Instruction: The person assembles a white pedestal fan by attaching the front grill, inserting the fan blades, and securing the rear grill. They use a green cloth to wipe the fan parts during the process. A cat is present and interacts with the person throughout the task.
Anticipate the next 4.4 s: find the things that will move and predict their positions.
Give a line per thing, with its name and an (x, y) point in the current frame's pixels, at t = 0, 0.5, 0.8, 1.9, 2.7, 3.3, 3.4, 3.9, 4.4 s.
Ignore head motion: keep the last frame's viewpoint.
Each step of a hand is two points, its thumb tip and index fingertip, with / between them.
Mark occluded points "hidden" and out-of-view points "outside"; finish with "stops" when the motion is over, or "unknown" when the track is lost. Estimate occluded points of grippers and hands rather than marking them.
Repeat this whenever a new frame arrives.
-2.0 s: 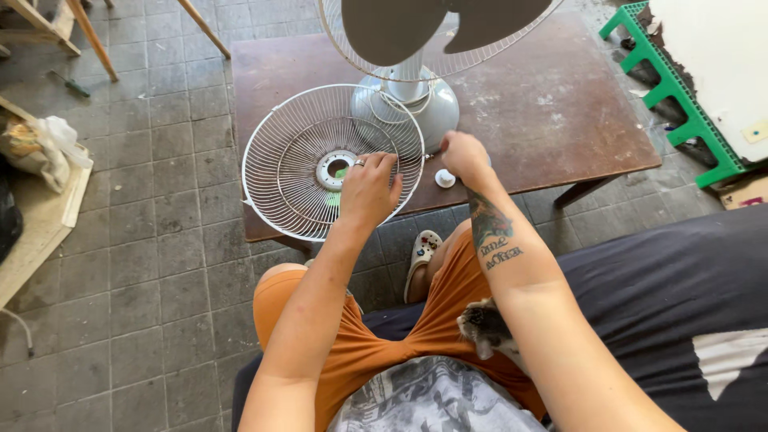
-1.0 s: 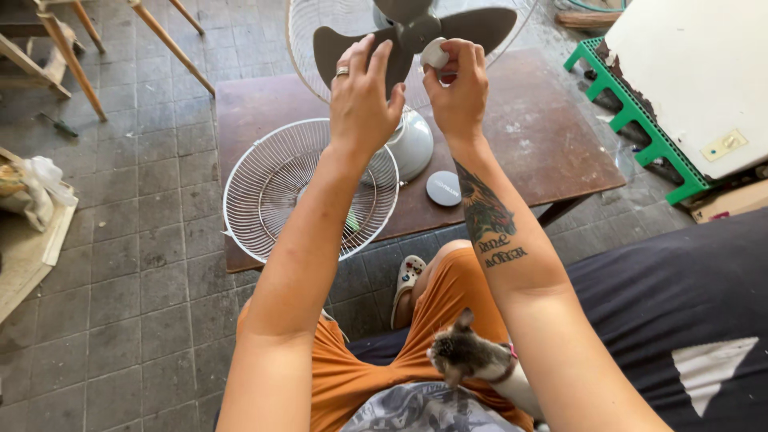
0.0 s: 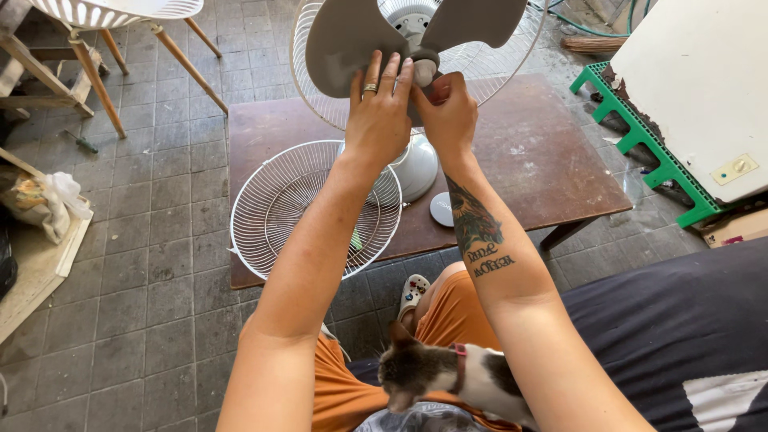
dark grey three-blade fan propeller: (416, 58) (391, 165) (391, 165) (391, 165) (391, 165) (391, 165) (391, 165) (391, 165) (431, 54)
grey and white cat with red collar: (474, 376) (474, 376) (499, 395) (206, 317) outside (465, 396) stops
left hand: (397, 112)/(406, 62) (483, 369)/(491, 299) (475, 402)/(499, 366) (61, 300)/(37, 290) outside (102, 362)/(101, 352) (146, 310)/(146, 311) (362, 216)/(355, 190) (384, 110)/(387, 71)
right hand: (410, 87)/(435, 90) (419, 222)/(432, 209) (455, 333)/(461, 333) (180, 141)/(157, 151) outside (127, 323)/(119, 317) (159, 280)/(156, 274) (386, 183)/(391, 180) (401, 103)/(421, 88)

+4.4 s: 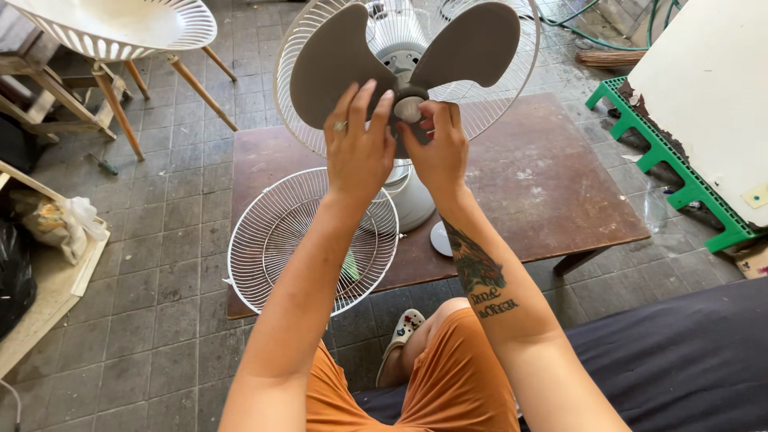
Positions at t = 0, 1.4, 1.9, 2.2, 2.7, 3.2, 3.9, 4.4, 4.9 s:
dark grey three-blade fan propeller: (406, 96) (409, 91) (412, 91) (382, 98) stops
grey and white cat with red collar: (455, 423) (455, 423) (455, 423) (455, 423) (490, 426) (415, 413) (103, 268) outside outside
left hand: (385, 133)/(386, 96) (404, 121)/(398, 75) (397, 107)/(401, 76) (411, 148)/(408, 104) outside/(475, 412) outside (275, 322)/(297, 325) (76, 256)/(111, 265) outside
right hand: (402, 125)/(421, 110) (415, 103)/(426, 122) (415, 109)/(428, 113) (407, 105)/(431, 99) (406, 114)/(412, 93) (323, 242)/(316, 234) (186, 248)/(201, 240) outside outside

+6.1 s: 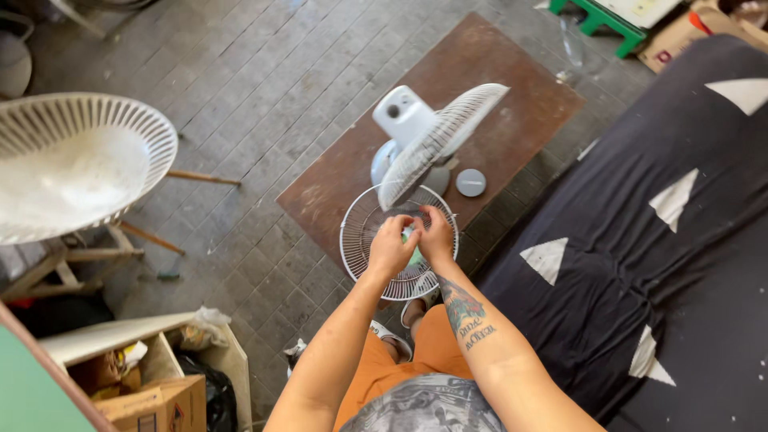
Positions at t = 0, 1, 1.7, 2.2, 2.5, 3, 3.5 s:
dark grey three-blade fan propeller: (432, 168) (466, 142) stops
left hand: (419, 232)/(410, 221) (474, 146)/(482, 130) stops
right hand: (417, 219)/(421, 208) (458, 159)/(459, 158) (457, 157)/(451, 163) (455, 163)/(453, 163) (459, 162)/(458, 159) (464, 160)/(461, 156) (471, 153)/(459, 157)

